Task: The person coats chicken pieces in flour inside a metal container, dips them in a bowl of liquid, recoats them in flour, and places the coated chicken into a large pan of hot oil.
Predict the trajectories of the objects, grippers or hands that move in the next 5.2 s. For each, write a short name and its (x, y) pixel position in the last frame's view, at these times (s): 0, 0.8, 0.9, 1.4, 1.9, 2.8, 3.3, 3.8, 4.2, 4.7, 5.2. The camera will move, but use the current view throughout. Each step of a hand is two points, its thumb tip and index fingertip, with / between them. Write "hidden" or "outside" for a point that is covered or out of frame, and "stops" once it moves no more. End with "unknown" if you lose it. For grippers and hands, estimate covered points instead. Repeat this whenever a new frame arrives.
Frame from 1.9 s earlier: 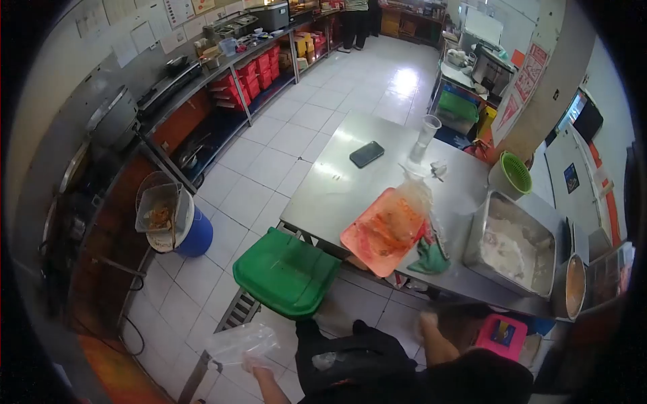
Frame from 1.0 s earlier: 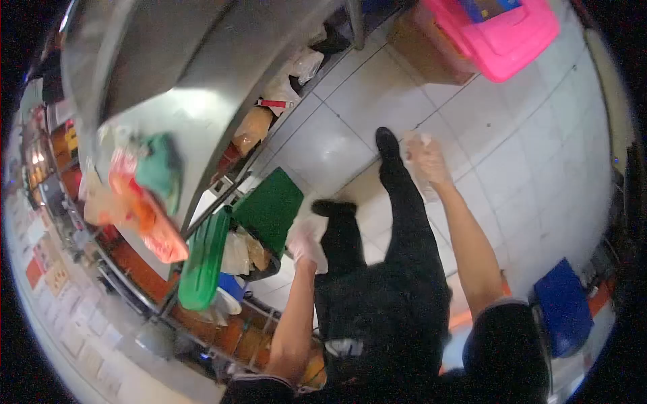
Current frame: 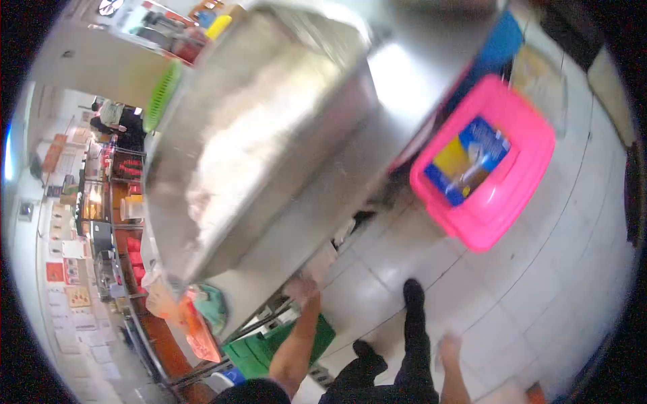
white plastic bag of flour: (317, 267) (143, 379) (143, 372) (80, 336) hidden outside outside outside stops
kitchen knife: (196, 279) (196, 279) (186, 275) (154, 271) hidden (438, 26) outside hidden hidden hidden hidden
left hand: (305, 276)/(298, 277) (169, 402)/(167, 386) (168, 403)/(165, 387) (96, 360)/(89, 339) unknown
right hand: (441, 336)/(442, 336) (112, 279)/(117, 275) (160, 295)/(165, 291) (136, 295)/(143, 287) unknown

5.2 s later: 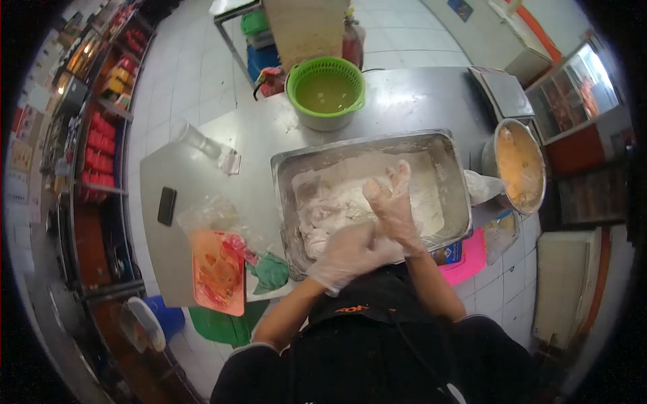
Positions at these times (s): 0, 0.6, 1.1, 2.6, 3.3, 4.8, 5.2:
batch of chicken pieces: (334, 217) (352, 225) (335, 231) (358, 217) (350, 200) (341, 214) (353, 202)
left hand: (377, 238)/(373, 235) (331, 194)/(326, 196) (308, 217)/(317, 224) (326, 219)/(316, 215) (321, 191)/(311, 190) (317, 209)/(323, 197) (349, 205)/(343, 190)
right hand: (377, 186)/(378, 174) (357, 185)/(364, 188) (344, 217)/(338, 196) (387, 206)/(385, 195) (389, 166)/(399, 165) (378, 223)/(389, 202) (367, 217)/(360, 190)

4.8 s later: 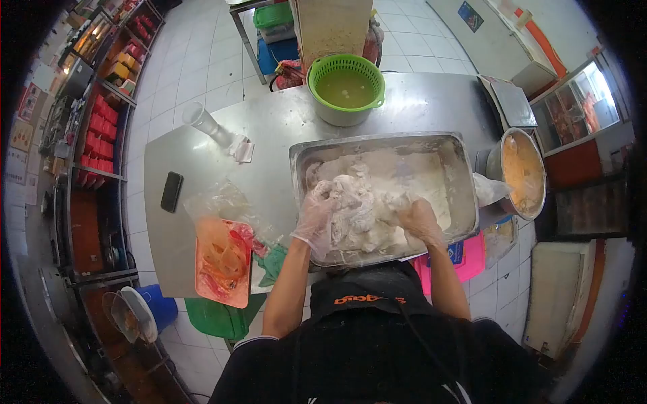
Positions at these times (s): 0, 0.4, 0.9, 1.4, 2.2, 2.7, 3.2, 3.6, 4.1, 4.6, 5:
batch of chicken pieces: (356, 207) (371, 195) (359, 91) (344, 89) stops
handful of floured chicken: hidden hidden hidden hidden (372, 156) (369, 186) (411, 144) (356, 74) hidden hidden hidden
handful of floured chicken: hidden hidden hidden hidden hidden hidden hidden hidden (352, 193) (366, 176) (374, 184)
left hand: (338, 199)/(344, 187) (371, 197)/(364, 182) (340, 233)/(322, 225) (333, 230)/(327, 228) (329, 203)/(324, 193) (360, 188)/(352, 184) (354, 169)/(345, 163) (337, 173)/(329, 167) (332, 186)/(322, 188) (346, 181)/(348, 176) (361, 189)/(360, 184)
right hand: (393, 217)/(404, 198) (387, 210)/(380, 183) (361, 86)/(352, 76) (346, 148)/(344, 143) (360, 167)/(367, 160) (371, 179)/(366, 170) (407, 140)/(400, 140) (350, 70)/(354, 71) (367, 189)/(370, 182) (392, 174)/(386, 162) (387, 180)/(380, 166)

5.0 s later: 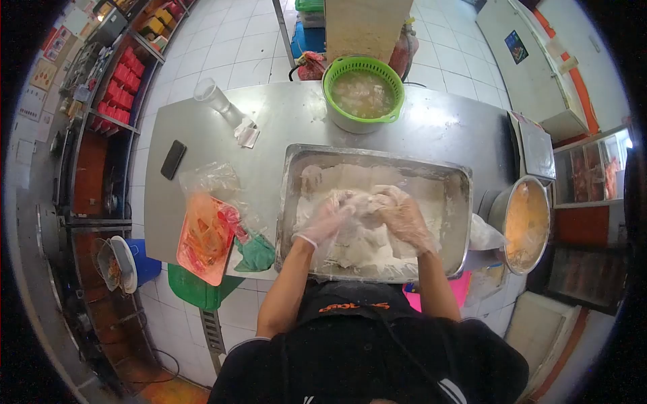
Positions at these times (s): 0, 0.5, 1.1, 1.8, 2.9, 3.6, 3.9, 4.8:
handful of floured chicken: (362, 205) (357, 89) hidden hidden hidden hidden hidden hidden
handful of floured chicken: hidden hidden hidden hidden hidden (389, 237) (395, 108) hidden
left hand: (348, 205)/(350, 199) (347, 224)/(340, 211) (329, 219)/(319, 207) (338, 226)/(329, 219) (337, 220)/(334, 204) (355, 235)/(341, 214) (328, 210)/(317, 193) (339, 62)/(335, 60)
right hand: (374, 206)/(372, 188) (360, 84)/(358, 87) (393, 179)/(396, 185) (390, 216)/(389, 214) (389, 236)/(392, 238) (384, 242)/(385, 229) (395, 119)/(389, 106) (393, 109)/(405, 117)

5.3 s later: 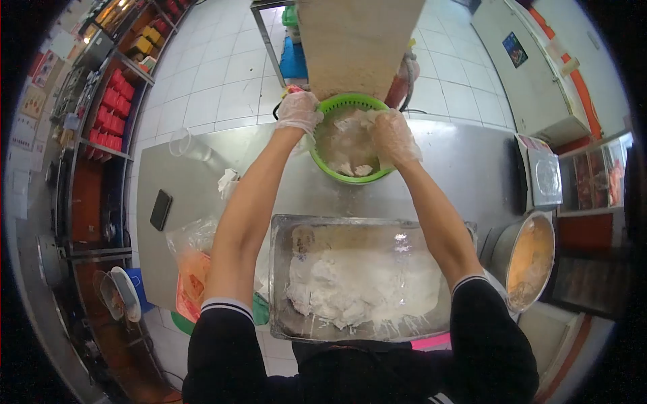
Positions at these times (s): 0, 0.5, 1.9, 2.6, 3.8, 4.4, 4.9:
green plastic colander: (353, 138) (352, 138) (408, 182) (365, 128) (354, 140) stops
batch of chicken pieces: (350, 144) (350, 143) (399, 175) (413, 283) stops
left hand: (319, 114)/(312, 109) (313, 119)/(307, 112) (349, 223)/(337, 212) (324, 251)/(315, 241) (351, 312)/(348, 296) (310, 299)/(303, 288) (312, 303)/(312, 297)
right hand: (375, 125)/(378, 125) (368, 134)/(375, 121) (458, 205)/(459, 200) (424, 156)/(425, 157) (345, 310)/(344, 302) (349, 140)/(360, 137) (339, 299)/(338, 292)

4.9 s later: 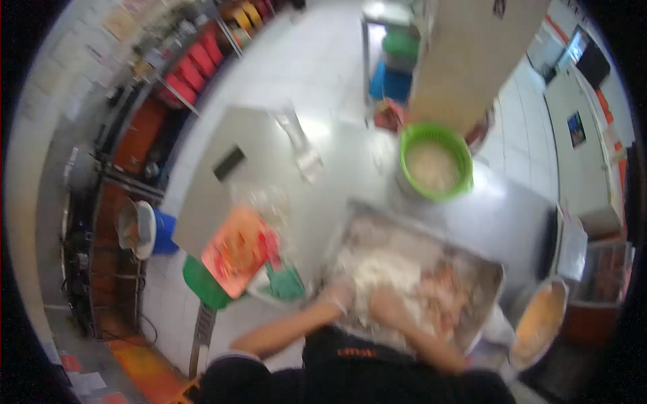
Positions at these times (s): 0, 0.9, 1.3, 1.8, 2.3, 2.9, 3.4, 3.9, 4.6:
handful of floured chicken: hidden (442, 243) (438, 158) hidden hidden hidden hidden hidden hidden
handful of floured chicken: hidden hidden hidden hidden (389, 282) (435, 224) (437, 156) stops
handful of floured chicken: hidden hidden hidden hidden hidden hidden hidden (380, 310) (403, 278)
left hand: (345, 295)/(346, 290) (375, 277)/(366, 265) (384, 268)/(375, 266) (364, 280)/(364, 272) (389, 286)/(382, 274) (371, 307)/(356, 288) (366, 298)/(354, 283) (366, 288)/(359, 278) (369, 283)/(358, 265)
right hand: (377, 294)/(378, 288) (438, 257)/(441, 253) (439, 157)/(447, 152) (410, 280)/(410, 270) (395, 289)/(389, 269) (435, 233)/(432, 228) (420, 200)/(415, 195) (379, 312)/(387, 304) (394, 286)/(404, 277)

